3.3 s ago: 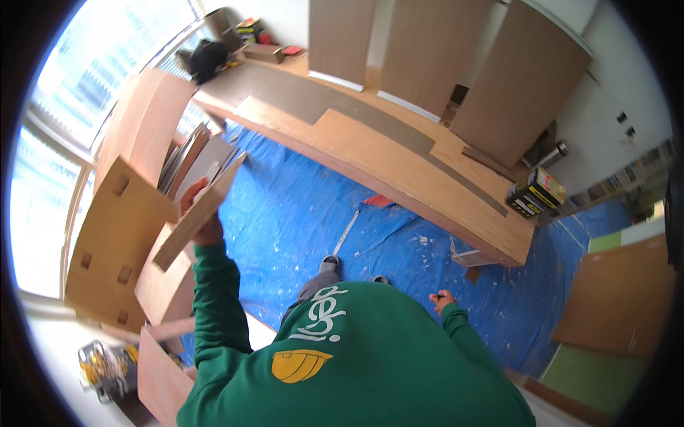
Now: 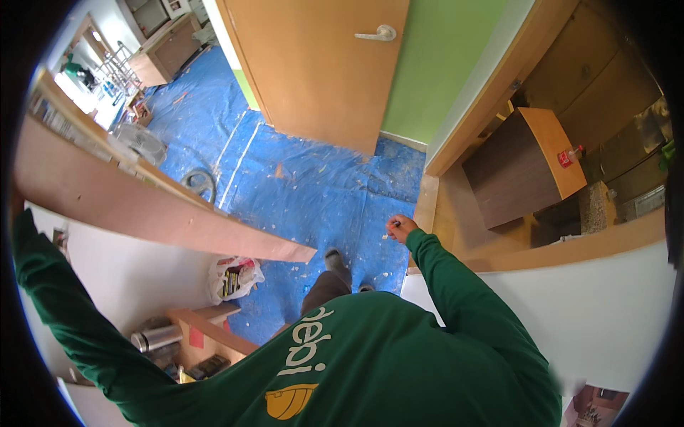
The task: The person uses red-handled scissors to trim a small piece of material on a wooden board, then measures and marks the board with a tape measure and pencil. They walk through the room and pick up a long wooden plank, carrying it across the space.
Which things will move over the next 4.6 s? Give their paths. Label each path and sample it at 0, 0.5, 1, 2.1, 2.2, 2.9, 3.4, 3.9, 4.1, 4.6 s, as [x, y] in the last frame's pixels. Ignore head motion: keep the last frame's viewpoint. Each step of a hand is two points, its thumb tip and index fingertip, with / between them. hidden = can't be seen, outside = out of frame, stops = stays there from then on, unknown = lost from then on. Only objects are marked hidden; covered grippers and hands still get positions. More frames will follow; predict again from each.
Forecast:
long wooden plank: hidden hidden hidden hidden hidden [156, 188] [157, 212] [126, 156] [117, 135] [123, 77]
black pencil with red eraser: [397, 223] [421, 247] [431, 207] [449, 199] [452, 197] hidden hidden hidden hidden hidden
right hand: [388, 230]/[389, 230] [418, 249]/[424, 251] [433, 209]/[436, 210] [455, 199]/[455, 203] [458, 198]/[459, 203] [457, 206]/[456, 209] [470, 175]/[469, 175] [428, 150]/[428, 150] [403, 141]/[404, 142] [358, 128]/[358, 130]

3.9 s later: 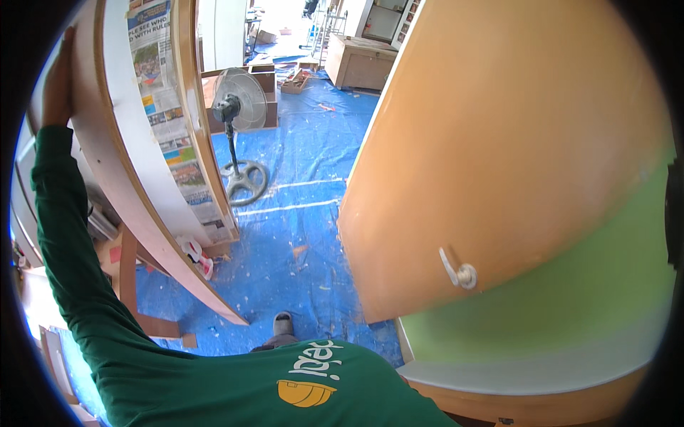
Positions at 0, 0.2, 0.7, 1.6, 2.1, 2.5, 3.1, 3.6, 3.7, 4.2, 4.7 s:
long wooden plank: [121, 154] [130, 128] [200, 65] [284, 17] [313, 12] [353, 7] [403, 27] [406, 34] [408, 35] [404, 32] [372, 19]
black pencil with red eraser: hidden hidden hidden [323, 89] [336, 32] [364, 23] [404, 32] [410, 36] [412, 37] [409, 32] [374, 3]
right hand: [387, 372]/[388, 372] [377, 348]/[378, 348] [364, 299]/[364, 299] [312, 86]/[309, 93] [332, 28]/[319, 30] [356, 18]/[358, 19] [402, 26]/[408, 29] [409, 31]/[413, 33] [411, 32]/[414, 34] [407, 29]/[408, 30] [374, 5]/[374, 6]

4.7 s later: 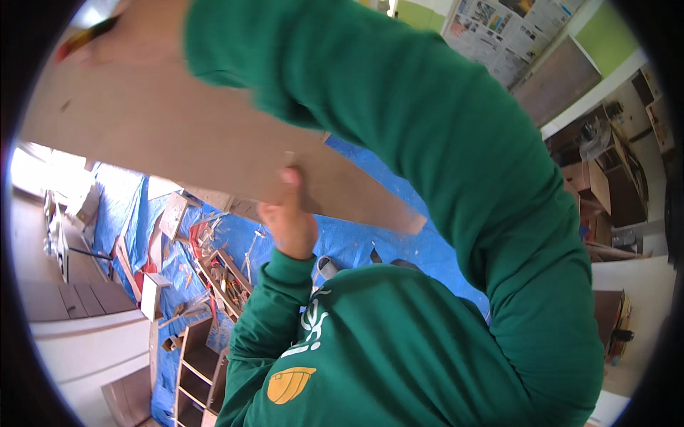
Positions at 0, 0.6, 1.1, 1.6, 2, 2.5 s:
long wooden plank: [235, 147] [257, 155] [313, 95] [327, 86] [330, 88] [311, 115]
black pencil with red eraser: [90, 35] [455, 70] [421, 64] [421, 53] [426, 57] hidden
left hand: [291, 178]/[281, 162] [131, 226]/[137, 200] [133, 242]/[133, 227] [146, 254]/[148, 239] [147, 249]/[151, 232] [163, 242]/[167, 214]
right hand: [111, 38]/[125, 39] [433, 67]/[434, 72] [413, 56]/[401, 64] [412, 44]/[403, 42] [418, 46]/[408, 45] [420, 56]/[411, 54]

